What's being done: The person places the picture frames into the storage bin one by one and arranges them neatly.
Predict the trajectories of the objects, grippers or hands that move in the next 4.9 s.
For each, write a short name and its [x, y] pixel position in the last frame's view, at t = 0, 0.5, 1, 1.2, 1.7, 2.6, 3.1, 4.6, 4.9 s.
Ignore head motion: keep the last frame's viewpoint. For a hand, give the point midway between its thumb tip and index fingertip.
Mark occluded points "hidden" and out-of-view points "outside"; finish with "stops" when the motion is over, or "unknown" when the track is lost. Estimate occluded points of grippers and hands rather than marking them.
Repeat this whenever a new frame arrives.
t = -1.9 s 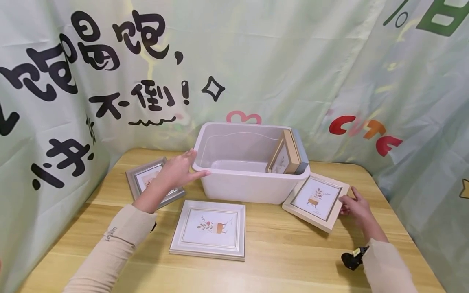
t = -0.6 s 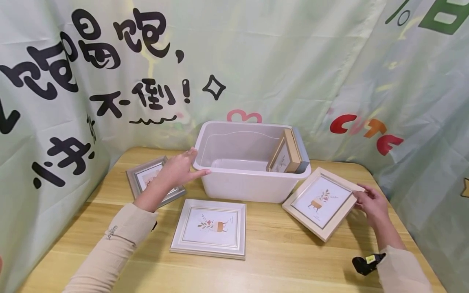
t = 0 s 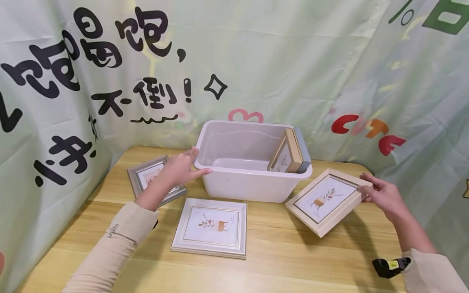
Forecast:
light wood picture frame with deer print: [328, 201] [331, 198] [333, 191] [334, 187] [336, 177] [350, 146] [359, 125] [297, 123] [290, 129]
right hand: [359, 180] [370, 177] [365, 172] [363, 169] [366, 160] [392, 125] [413, 102] [336, 102] [325, 111]

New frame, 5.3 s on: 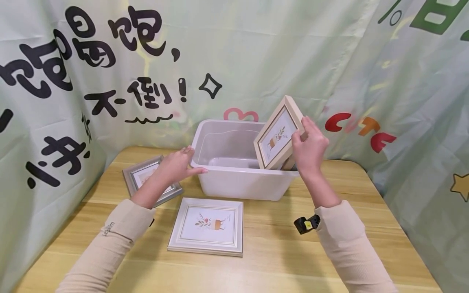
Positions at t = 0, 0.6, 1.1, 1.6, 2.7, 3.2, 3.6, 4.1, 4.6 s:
light wood picture frame with deer print: [279, 136] [268, 145] [268, 148] [268, 150] [272, 150] stops
left hand: [203, 161] [202, 162] [202, 163] [202, 163] [201, 159] [178, 169] [178, 190] [180, 203] [185, 208]
right hand: [305, 121] [286, 136] [281, 142] [278, 147] [283, 156] [293, 143] [303, 154] [307, 166] [305, 167]

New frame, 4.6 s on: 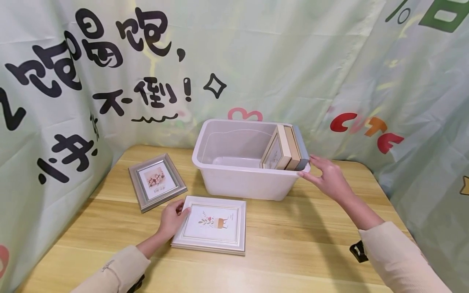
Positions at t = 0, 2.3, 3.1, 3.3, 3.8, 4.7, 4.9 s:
white picture frame with deer print: [210, 224] hidden [170, 199] [168, 197] [171, 184] [177, 186] [174, 187]

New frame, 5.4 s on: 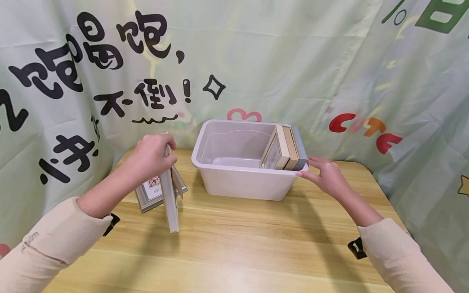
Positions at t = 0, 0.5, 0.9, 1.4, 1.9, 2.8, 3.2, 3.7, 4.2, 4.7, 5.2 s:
white picture frame with deer print: [169, 183] [171, 164] [176, 162] [176, 146] [190, 130] [228, 120] [242, 118] [250, 127] [254, 137] [256, 144] [265, 146]
left hand: [175, 153] [169, 126] [176, 120] [177, 94] [188, 86] [229, 94] [245, 97] [252, 110] [259, 125] [263, 138] [277, 146]

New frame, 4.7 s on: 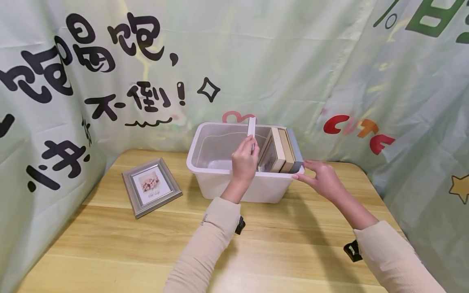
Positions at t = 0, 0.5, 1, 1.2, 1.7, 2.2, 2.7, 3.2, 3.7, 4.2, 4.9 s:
white picture frame with deer print: [251, 146] [261, 149] [264, 149] [265, 149] [262, 149] stops
left hand: [259, 141] [272, 148] [285, 155] [286, 157] [284, 156] [251, 143] [209, 142] [185, 152] [181, 172] [180, 183] [181, 185]

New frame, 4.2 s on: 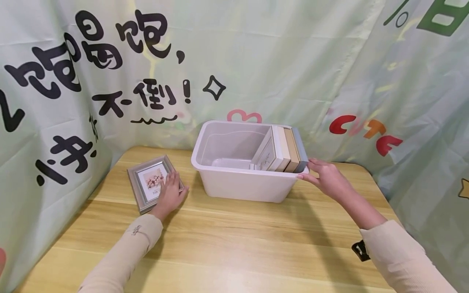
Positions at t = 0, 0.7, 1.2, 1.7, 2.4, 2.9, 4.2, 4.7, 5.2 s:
left hand: [184, 180] [185, 183] [184, 191] [180, 200] [175, 206] [160, 209] [175, 190] [192, 192] [194, 194]

